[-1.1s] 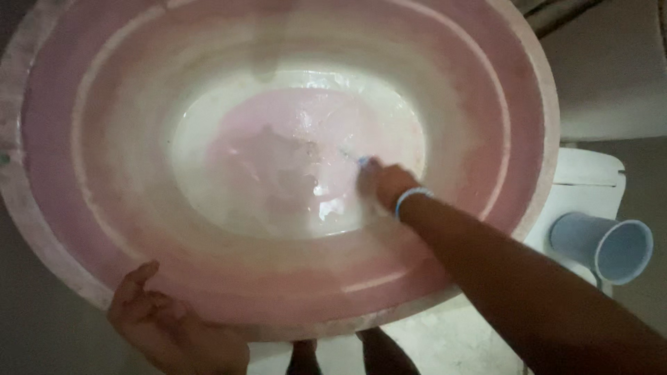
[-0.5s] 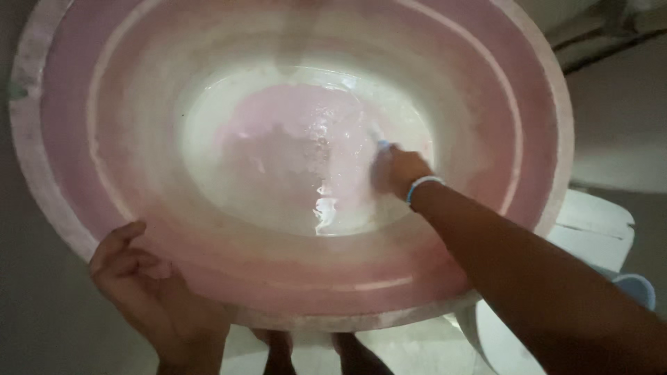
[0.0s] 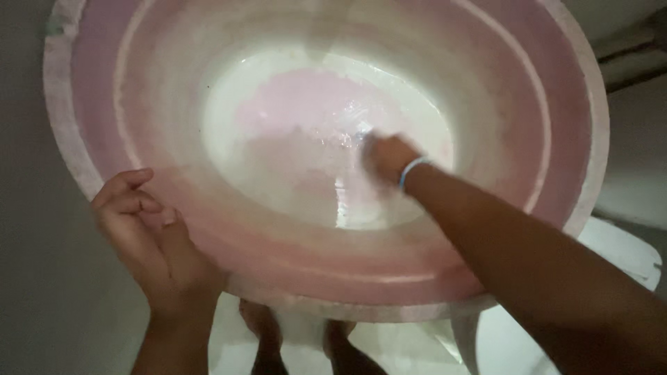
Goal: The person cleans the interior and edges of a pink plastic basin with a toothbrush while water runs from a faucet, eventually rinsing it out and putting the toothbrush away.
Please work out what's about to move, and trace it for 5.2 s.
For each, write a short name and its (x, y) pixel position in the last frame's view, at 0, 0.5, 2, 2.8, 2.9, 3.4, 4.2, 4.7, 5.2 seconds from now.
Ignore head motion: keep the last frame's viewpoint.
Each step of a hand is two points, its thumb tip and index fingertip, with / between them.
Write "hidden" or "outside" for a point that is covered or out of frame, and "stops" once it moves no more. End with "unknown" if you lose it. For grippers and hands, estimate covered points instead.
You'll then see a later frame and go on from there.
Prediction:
pink plastic basin: (326, 135) (327, 135) (311, 133) (312, 132) (309, 132) (308, 134) (312, 131) (317, 135) (303, 135)
blue and white toothbrush: (365, 136) (372, 159) (435, 171) (406, 201) (387, 207) (446, 161) (460, 144) (452, 132) (455, 115)
left hand: (165, 211)/(153, 201) (180, 214)/(162, 201) (197, 211)/(174, 194) (194, 203)/(175, 194) (192, 203)/(175, 193) (195, 203)/(174, 194) (199, 204)/(181, 192) (206, 201)/(184, 185) (211, 195)/(190, 185)
right hand: (371, 153)/(374, 141) (387, 166)/(371, 159) (430, 169)/(441, 159) (414, 203)/(422, 201) (408, 211)/(416, 208) (446, 162)/(463, 145) (460, 145)/(477, 131) (475, 118)/(493, 110) (485, 110)/(494, 102)

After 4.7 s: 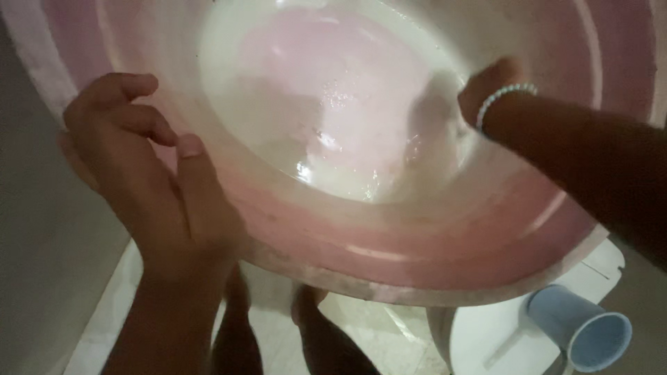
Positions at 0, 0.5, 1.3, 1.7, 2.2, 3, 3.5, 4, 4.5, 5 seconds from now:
pink plastic basin: (338, 96) (321, 92) (324, 90) (329, 85) (334, 82) (344, 79) (352, 76) (358, 70) (347, 62) (333, 52)
blue and white toothbrush: (463, 125) (469, 108) (480, 79) (478, 82) (466, 89) (416, 78) (436, 75) (454, 47) (314, 39) (317, 33)
left hand: (190, 154)/(165, 129) (199, 147)/(174, 129) (202, 145)/(170, 126) (206, 146)/(166, 119) (200, 158)/(172, 131) (191, 152)/(157, 108) (195, 151)/(177, 126) (197, 140)/(169, 106) (212, 148)/(190, 128) (213, 138)/(196, 134)
right hand: (489, 114)/(510, 109) (505, 107)/(514, 100) (500, 94)/(504, 91) (500, 88)/(504, 83) (470, 119)/(473, 100) (423, 100)/(427, 91) (455, 93)/(450, 71) (481, 71)/(468, 59) (338, 58)/(345, 50) (322, 56)/(326, 51)

